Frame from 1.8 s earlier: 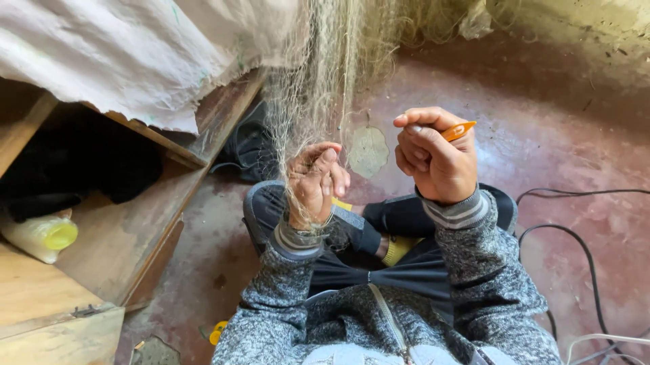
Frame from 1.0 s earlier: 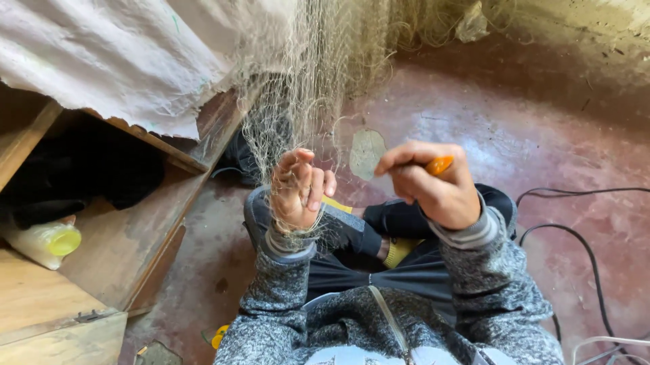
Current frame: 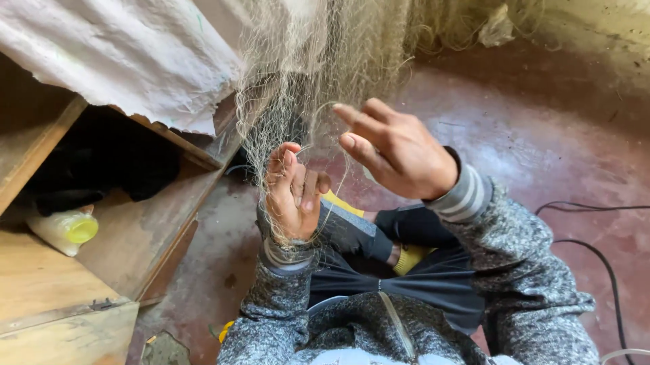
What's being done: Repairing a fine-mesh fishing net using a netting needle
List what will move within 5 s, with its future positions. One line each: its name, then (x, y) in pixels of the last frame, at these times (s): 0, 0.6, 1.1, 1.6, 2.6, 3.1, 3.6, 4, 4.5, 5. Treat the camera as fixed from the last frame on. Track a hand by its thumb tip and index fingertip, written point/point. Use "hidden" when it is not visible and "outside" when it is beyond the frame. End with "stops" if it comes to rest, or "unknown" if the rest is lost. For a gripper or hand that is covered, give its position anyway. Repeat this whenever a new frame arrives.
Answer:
orange netting needle: (349, 166) (310, 138) (328, 147) (352, 160) (352, 149) (347, 147) (349, 146) (350, 148) stops
fine-mesh fishing net: (300, 91) (294, 93) (305, 94) (320, 88) (318, 88) stops
left hand: (288, 156)/(297, 151) (298, 154)/(307, 151) (310, 159)/(317, 162) (331, 160)/(338, 159) (323, 168)/(335, 158) (324, 169)/(336, 159) (326, 170)/(337, 160) (326, 170)/(338, 161) stops
right hand: (347, 144)/(335, 102) (318, 138)/(316, 136) (326, 150)/(320, 136) (358, 166)/(350, 153) (368, 144)/(355, 151) (361, 144)/(352, 149) (361, 144)/(354, 150) (362, 144)/(353, 151) stops

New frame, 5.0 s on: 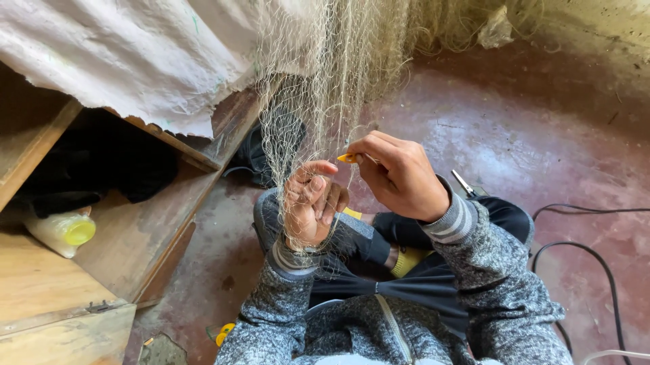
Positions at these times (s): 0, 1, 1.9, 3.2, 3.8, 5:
orange netting needle: (348, 158) (349, 163) (399, 150) (406, 166) (336, 165) (338, 166)
left hand: (324, 181)/(336, 170) (323, 185)/(335, 172) (311, 181)/(325, 167) (297, 184)/(320, 168) (307, 194)/(325, 174) (307, 199)/(328, 177)
right hand: (359, 156)/(352, 162) (360, 161)/(353, 167) (376, 147)/(378, 137) (382, 177)/(375, 158) (343, 164)/(338, 166) (346, 165)/(342, 169)

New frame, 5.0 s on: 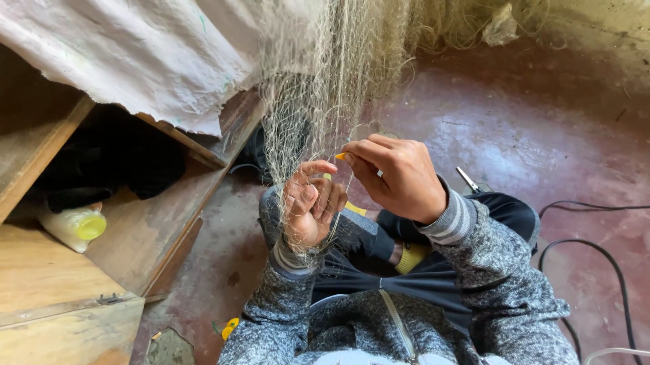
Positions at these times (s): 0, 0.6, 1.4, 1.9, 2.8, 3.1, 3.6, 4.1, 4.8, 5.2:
orange netting needle: (342, 156) (344, 159) (343, 160) (359, 169) (387, 162) (383, 187) (389, 224) (362, 239) (380, 228) (391, 223)
fine-mesh fishing net: (315, 96) (314, 97) (316, 99) (316, 103) (304, 105) (303, 106) (318, 105) (329, 96) (343, 86) (340, 86)
left hand: (312, 189)/(332, 168) (310, 179)/(331, 167) (315, 186)/(338, 171) (313, 187)/(337, 169) (307, 196)/(328, 173) (306, 196)/(327, 173) (308, 195)/(330, 173) (339, 166)/(351, 152) (364, 142)/(365, 151) (349, 146)/(363, 148)
right hand: (350, 155)/(346, 159) (346, 160)/(341, 164) (327, 179)/(332, 143) (369, 171)/(354, 172) (384, 166)/(375, 161) (386, 187)/(370, 187) (393, 220)/(372, 219) (372, 232)/(357, 231) (385, 214)/(373, 220) (387, 209)/(372, 195)

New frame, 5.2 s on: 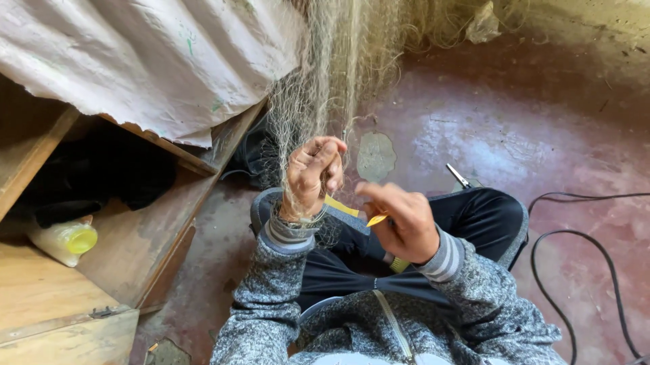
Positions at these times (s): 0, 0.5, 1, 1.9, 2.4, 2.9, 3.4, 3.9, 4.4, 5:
orange netting needle: (378, 219) (419, 298) (453, 298) (505, 298) (505, 298) (505, 298) (505, 298) (505, 298) (505, 298) (356, 156)
black-handled scissors: (464, 182) (464, 182) (464, 182) (460, 185) (493, 177) (358, 160) (354, 152) (406, 164) (410, 174) (410, 174)
fine-mesh fishing net: (320, 86) (307, 77) (301, 73) (307, 75) (306, 80) (303, 81) (299, 82) (300, 89) (289, 86) (302, 95)
left hand: (332, 145)/(346, 147) (262, 168)/(316, 166) (269, 160)/(321, 154) (258, 159)/(321, 135) (255, 163)/(314, 161) (254, 166)/(310, 166) (251, 167)/(305, 169) (296, 164)/(306, 174) (265, 154)/(307, 170) (303, 159)/(314, 177)
right hand: (370, 205)/(354, 192) (387, 239)/(375, 217) (391, 234)/(399, 232) (485, 190)/(493, 178) (491, 183)/(496, 179) (367, 173)/(362, 149) (364, 163)/(357, 143) (402, 182)/(408, 171) (398, 160)/(387, 155) (350, 133)/(349, 146)

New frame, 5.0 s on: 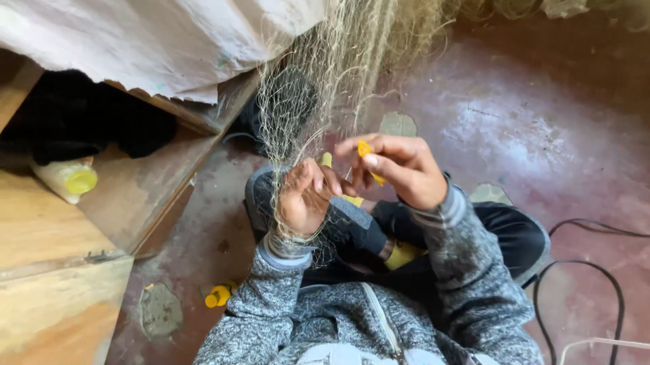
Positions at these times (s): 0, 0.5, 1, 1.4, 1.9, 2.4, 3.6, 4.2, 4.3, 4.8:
orange netting needle: (370, 162) (383, 163) (386, 155) (388, 149) (368, 113) (344, 112) (456, 86) (597, 82) (601, 86) (522, 133)
fine-mesh fishing net: (317, 86) (343, 80) (333, 82) (317, 85) (309, 86) (307, 86) (304, 103) stops
left hand: (305, 166)/(314, 189) (331, 170)/(328, 182) (298, 168)/(333, 156) (294, 161)/(327, 157) (311, 172)/(322, 157) (314, 187)/(335, 167) (302, 184)/(310, 190) (300, 188)/(309, 192) (300, 187)/(307, 191) (297, 183)/(310, 190)
right hand: (364, 160)/(360, 173) (386, 162)/(382, 171) (386, 159)/(381, 170) (364, 153)/(356, 149) (331, 119)/(327, 124) (307, 123)/(299, 125) (433, 109)/(420, 113) (589, 108)/(564, 100) (595, 112)/(574, 104) (513, 165)/(499, 165)

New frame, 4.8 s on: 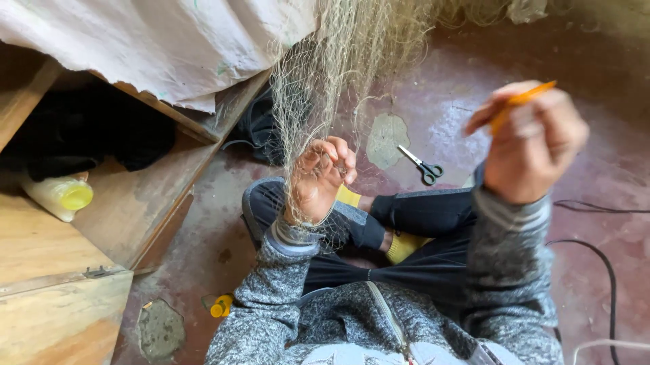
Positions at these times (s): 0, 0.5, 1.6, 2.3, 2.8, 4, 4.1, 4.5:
orange netting needle: (516, 102) (381, 146) (390, 144) (391, 152) (382, 152) (365, 277) (393, 199) (388, 171)
fine-mesh fishing net: (325, 79) (335, 82) (344, 80) (339, 82) (337, 82) (346, 88) stops
left hand: (321, 155)/(333, 160) (343, 154)/(349, 161) (351, 165)/(360, 168) (348, 168)/(352, 173) (351, 175)/(357, 176) (358, 173)/(364, 177) (363, 176)/(370, 178) (363, 176)/(369, 178)
right hand: (520, 108)/(507, 113) (371, 144)/(360, 128) (385, 143)/(383, 141) (386, 147)/(376, 138) (374, 149)/(369, 145) (413, 290)/(361, 278) (408, 206)/(392, 193) (388, 164)/(379, 159)

